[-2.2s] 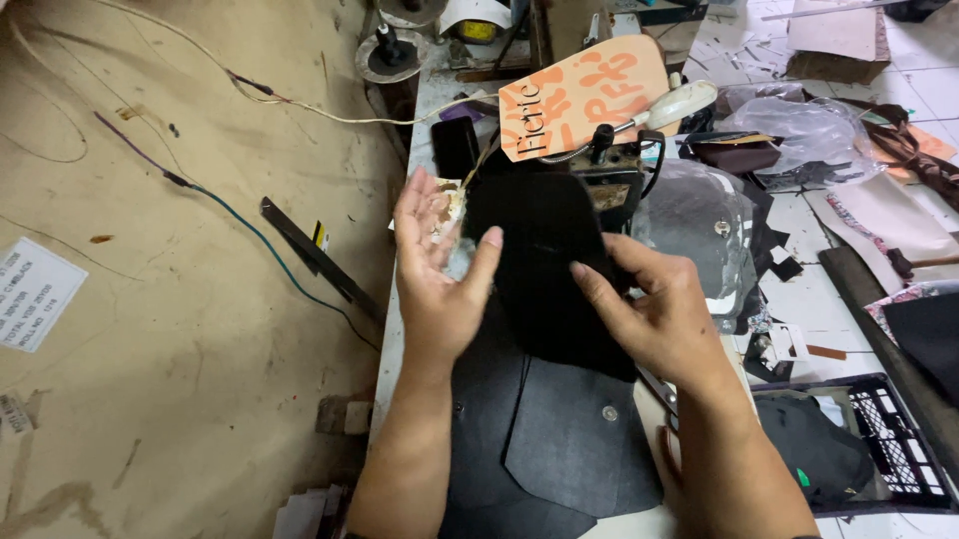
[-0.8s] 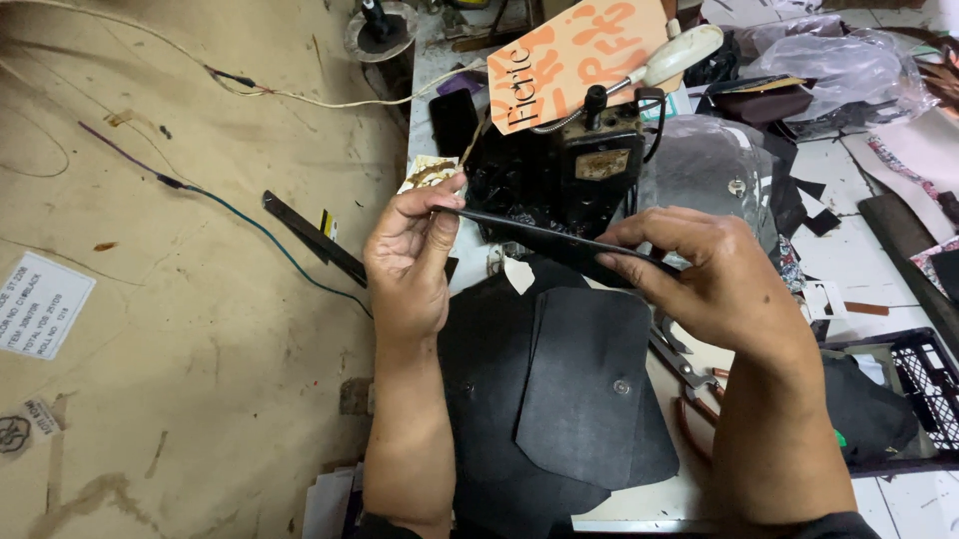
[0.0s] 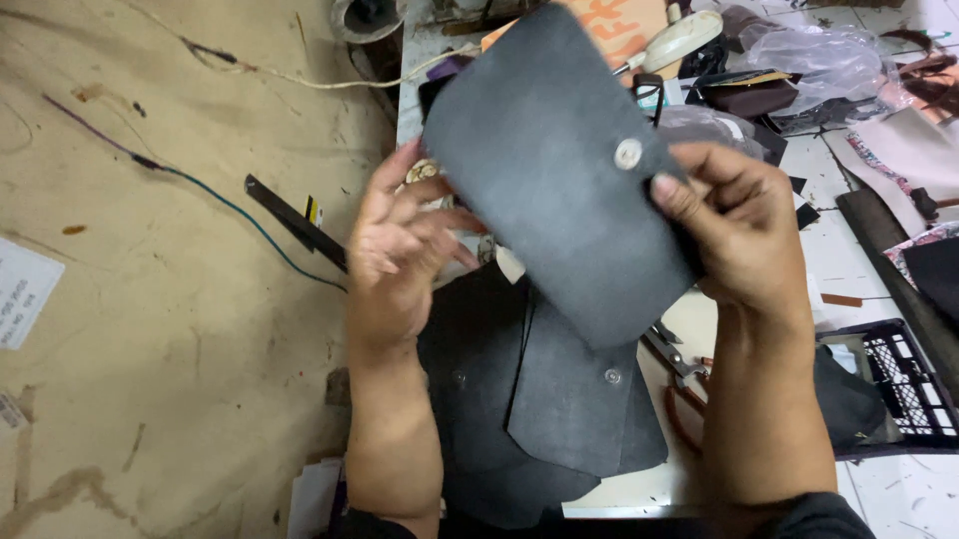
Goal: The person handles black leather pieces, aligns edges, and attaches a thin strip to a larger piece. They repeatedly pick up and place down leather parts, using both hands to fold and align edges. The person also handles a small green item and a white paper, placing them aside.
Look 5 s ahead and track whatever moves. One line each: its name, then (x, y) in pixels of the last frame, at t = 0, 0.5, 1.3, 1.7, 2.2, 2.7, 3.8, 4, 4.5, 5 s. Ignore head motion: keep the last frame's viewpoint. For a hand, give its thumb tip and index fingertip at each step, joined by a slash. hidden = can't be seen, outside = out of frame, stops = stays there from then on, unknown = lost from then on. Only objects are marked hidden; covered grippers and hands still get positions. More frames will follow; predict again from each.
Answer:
black leather flap with metal snap: (560, 177) (516, 196) (487, 284) (506, 364) (512, 376) (515, 375) (510, 372) (510, 371) (513, 370) (518, 365)
left hand: (453, 237)/(420, 152) (542, 274)/(431, 150) (491, 396)/(435, 308) (520, 445)/(494, 400) (548, 480)/(544, 459) (549, 476)/(548, 464) (525, 471)/(525, 466) (528, 472)/(527, 465) (523, 464)/(526, 462) (525, 463)/(528, 458)
right hand: (655, 190)/(655, 164) (565, 212)/(555, 175) (564, 271)/(556, 220) (555, 479)/(548, 445) (549, 470)/(541, 461) (555, 468)/(548, 467) (543, 466)/(539, 456) (541, 465)/(540, 458) (535, 455)/(533, 456) (536, 449)/(535, 454)

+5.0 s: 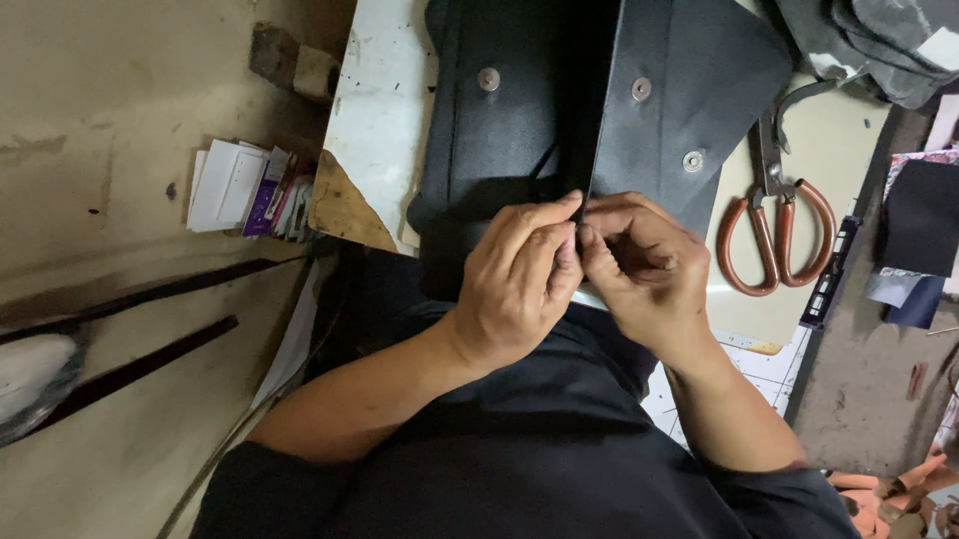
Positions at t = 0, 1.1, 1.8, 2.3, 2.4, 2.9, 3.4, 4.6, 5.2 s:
left hand: (571, 235)/(578, 230) (561, 219)/(564, 214) (558, 216)/(556, 209) (551, 217)/(555, 209) (552, 216)/(557, 206) (550, 219)/(559, 211) (555, 216)/(560, 215) (571, 216)/(575, 217) (570, 220)/(576, 220)
right hand: (586, 223)/(579, 228) (578, 213)/(572, 212) (577, 208)/(573, 210) (572, 210)/(572, 214) (576, 206)/(576, 211) (565, 221)/(571, 208) (569, 224)/(559, 214) (589, 221)/(585, 215) (594, 211)/(589, 213)

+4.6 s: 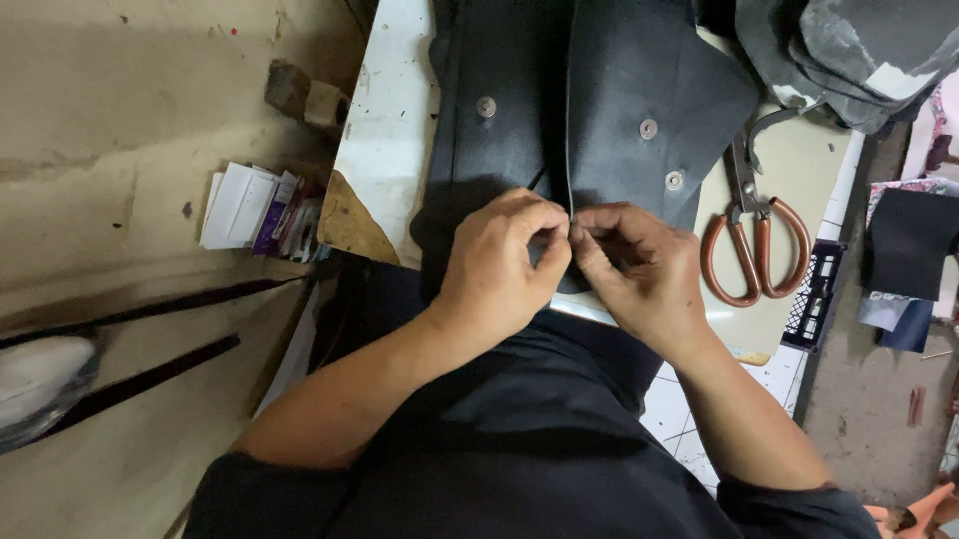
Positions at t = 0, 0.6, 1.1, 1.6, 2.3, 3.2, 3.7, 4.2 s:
left hand: (563, 226)/(566, 226) (562, 230)/(567, 229) (563, 226)/(568, 223) (565, 231)/(569, 229) (560, 225)/(566, 221) (562, 217)/(564, 208) (558, 239)/(559, 239) (580, 244)/(566, 268)
right hand: (579, 230)/(576, 225) (584, 223)/(580, 225) (580, 232)/(577, 226) (588, 225)/(583, 223) (574, 229)/(572, 222) (576, 223)/(569, 218) (555, 232)/(572, 246) (586, 239)/(591, 272)

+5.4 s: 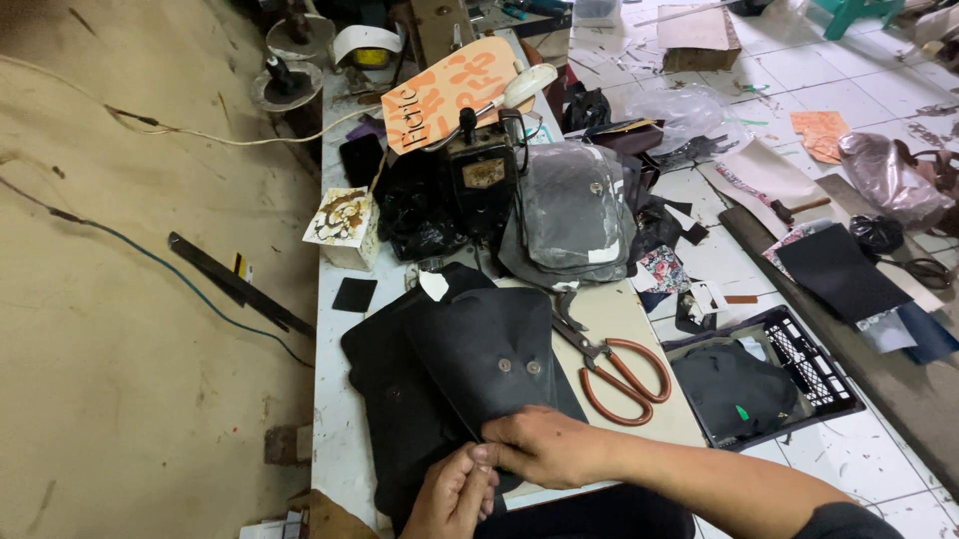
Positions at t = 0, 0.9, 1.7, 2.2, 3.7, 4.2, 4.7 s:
black leather flap with metal snap: (470, 364) (467, 369) (473, 380) (477, 381) (462, 431) (518, 395) (476, 400)
left hand: (487, 459)/(497, 479) (478, 450)/(500, 471) (494, 467)/(500, 493) (502, 467)/(509, 491) (519, 537)/outside (515, 518)/(488, 533) (489, 461)/(496, 513)
right hand: (474, 455)/(510, 464) (475, 444)/(508, 457) (485, 479)/(523, 472) (493, 473)/(521, 477) outside (525, 479)/(542, 496) (506, 449)/(532, 475)

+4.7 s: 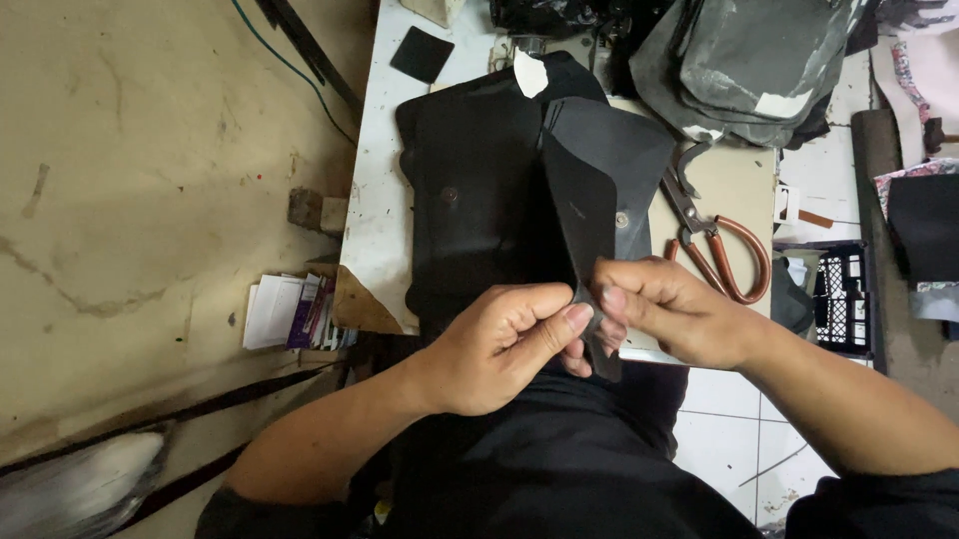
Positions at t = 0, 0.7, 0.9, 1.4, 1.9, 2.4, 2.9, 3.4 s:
black leather flap with metal snap: (584, 240) (624, 257) (600, 234) (500, 267) (494, 232) (560, 230) (538, 225) (556, 225)
left hand: (585, 316)/(572, 370) (586, 340)/(576, 381) (587, 339)/(554, 369) (492, 328)/(481, 367) (532, 340)/(508, 360) (490, 318)/(466, 355) (505, 264)/(501, 267) (503, 273)/(497, 280)
right hand: (602, 307)/(614, 341) (601, 336)/(628, 368) (585, 326)/(614, 358) (664, 296)/(666, 323) (540, 358)/(577, 353) (610, 290)/(665, 306) (541, 310)/(573, 322) (577, 280)/(605, 286)

